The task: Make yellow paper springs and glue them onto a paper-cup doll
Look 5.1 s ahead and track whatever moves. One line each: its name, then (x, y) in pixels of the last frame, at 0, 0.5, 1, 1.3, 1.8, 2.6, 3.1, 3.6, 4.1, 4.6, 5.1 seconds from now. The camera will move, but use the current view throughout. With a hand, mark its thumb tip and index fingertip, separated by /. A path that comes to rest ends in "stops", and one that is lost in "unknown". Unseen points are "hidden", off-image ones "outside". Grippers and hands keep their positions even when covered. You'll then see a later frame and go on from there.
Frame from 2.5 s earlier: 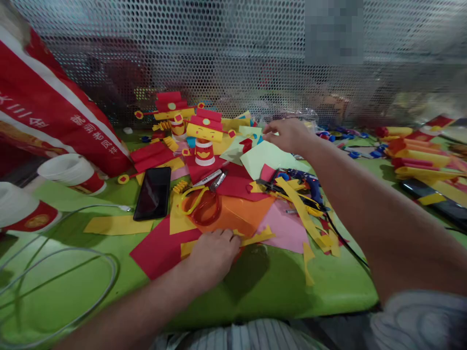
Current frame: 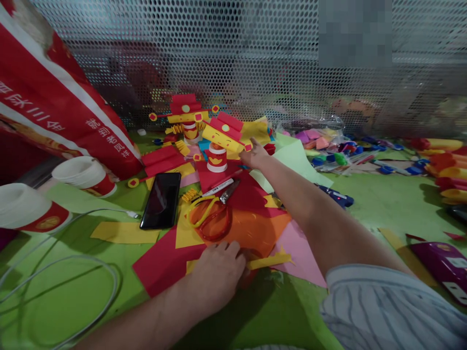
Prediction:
large yellow paper sheet: (255, 130) (255, 130) (252, 128) (247, 115) (287, 56) hidden (272, 306) (283, 344) (270, 326) (245, 338) (250, 327)
long yellow paper strip: (250, 263) (249, 265) (250, 264) (251, 263) (243, 237) (160, 155) (156, 161) stops
left hand: (239, 268)/(239, 265) (242, 268)/(241, 266) (240, 267)/(240, 267) (240, 268)/(241, 269) (227, 252)/(231, 256) (166, 175)/(166, 160) (243, 341)/(245, 302) (201, 303)/(219, 298) (200, 319)/(232, 287) outside/(234, 344) outside/(246, 347)
right hand: (243, 160)/(240, 164) (236, 162)/(235, 157) (250, 143)/(247, 145) (272, 121)/(267, 123) (334, 59)/(324, 61) (427, 243)/(423, 232) (262, 319)/(253, 309) (337, 344)/(309, 335) outside/(241, 346) (290, 344)/(271, 340) (322, 322)/(305, 318)

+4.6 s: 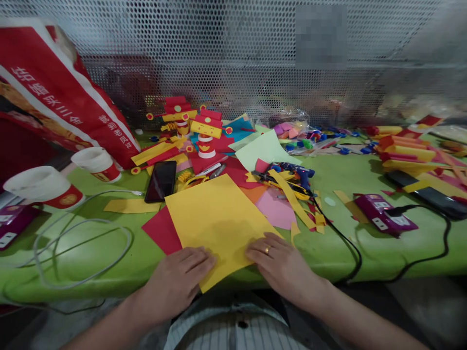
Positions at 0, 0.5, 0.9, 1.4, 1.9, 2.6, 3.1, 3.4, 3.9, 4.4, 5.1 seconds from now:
large yellow paper sheet: (217, 226) (224, 228) (227, 231) (227, 220) (213, 217) (220, 220) (220, 216) (219, 216) (219, 216) (220, 216) (232, 174)
left hand: (193, 272)/(219, 263) (215, 275)/(228, 267) (231, 286)/(238, 277) (218, 267)/(224, 259) (244, 259)/(243, 261) (214, 263)/(222, 259) (199, 248)/(187, 265) (197, 249)/(184, 265) (195, 248)/(187, 262) (195, 253)/(207, 249) (185, 215)/(204, 195)
right hand: (256, 255)/(245, 258) (279, 242)/(269, 244) (285, 240)/(278, 242) (280, 235)/(275, 238) (259, 254)/(253, 256) (269, 246)/(266, 251) (268, 233)/(271, 243) (265, 232)/(271, 242) (263, 232)/(271, 241) (262, 232)/(271, 240) (272, 185)/(275, 190)

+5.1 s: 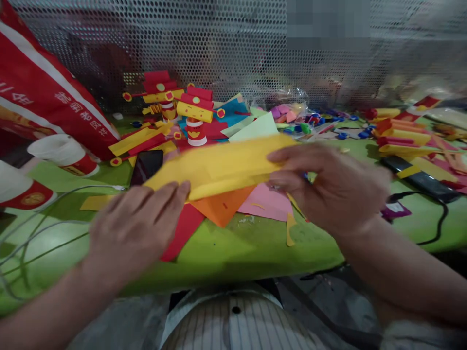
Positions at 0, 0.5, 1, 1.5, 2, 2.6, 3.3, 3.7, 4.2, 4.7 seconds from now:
large yellow paper sheet: (223, 167) (215, 178) (221, 177) (239, 126) (220, 161) (214, 173) (213, 176) stops
yellow-handled scissors: hidden hidden (175, 180) (185, 173) (175, 175) (166, 168) stops
left hand: (169, 217)/(191, 193) (203, 210)/(208, 201) (169, 183)/(173, 181) (175, 177)/(172, 175) (185, 182)/(180, 181) (205, 194)/(201, 193) (204, 199)/(198, 207) (202, 200)/(195, 206) (207, 208)/(220, 203) (204, 216)/(215, 205)
right hand: (274, 183)/(275, 187) (250, 189)/(254, 194) (260, 178)/(267, 183) (307, 149)/(308, 161) (275, 165)/(278, 175) (252, 187)/(255, 195) (251, 193)/(255, 199) stops

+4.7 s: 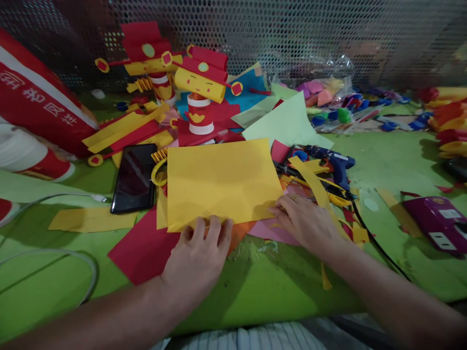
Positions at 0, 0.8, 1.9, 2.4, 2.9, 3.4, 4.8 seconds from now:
left hand: (211, 240)/(225, 222) (221, 245)/(226, 222) (223, 246)/(226, 223) (224, 246)/(227, 223) (244, 259)/(232, 225) (232, 258)/(221, 228) (207, 211)/(199, 219)
right hand: (273, 206)/(279, 212) (276, 221)/(262, 215) (276, 232)/(255, 218) (273, 233)/(257, 220) (262, 234)/(246, 222) (275, 235)/(254, 220) (272, 203)/(264, 205)

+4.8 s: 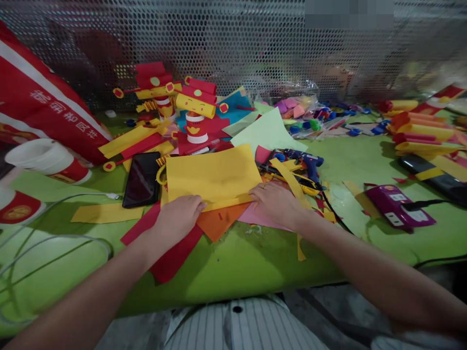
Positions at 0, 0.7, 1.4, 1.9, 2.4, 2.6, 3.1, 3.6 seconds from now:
left hand: (202, 203)/(197, 212) (204, 203)/(198, 208) (210, 210)/(224, 204) (211, 216)/(222, 205) (211, 218)/(222, 207) (208, 218)/(222, 206) (183, 225)/(203, 209) (199, 221)/(203, 215)
right hand: (256, 196)/(252, 199) (249, 194)/(249, 195) (248, 195)/(249, 194) (256, 201)/(248, 201) (240, 216)/(235, 204) (238, 221)/(236, 204) (247, 214)/(240, 203) (245, 213)/(240, 204)

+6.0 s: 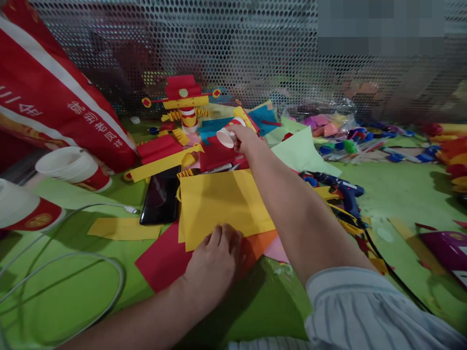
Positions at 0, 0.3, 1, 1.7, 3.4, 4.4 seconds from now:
paper-cup doll with red hat, without spring arms: (237, 127) (238, 124) (239, 116) stops
left hand: (239, 249)/(236, 235) (227, 250)/(234, 234) (227, 250)/(234, 233) (237, 253)/(235, 236) stops

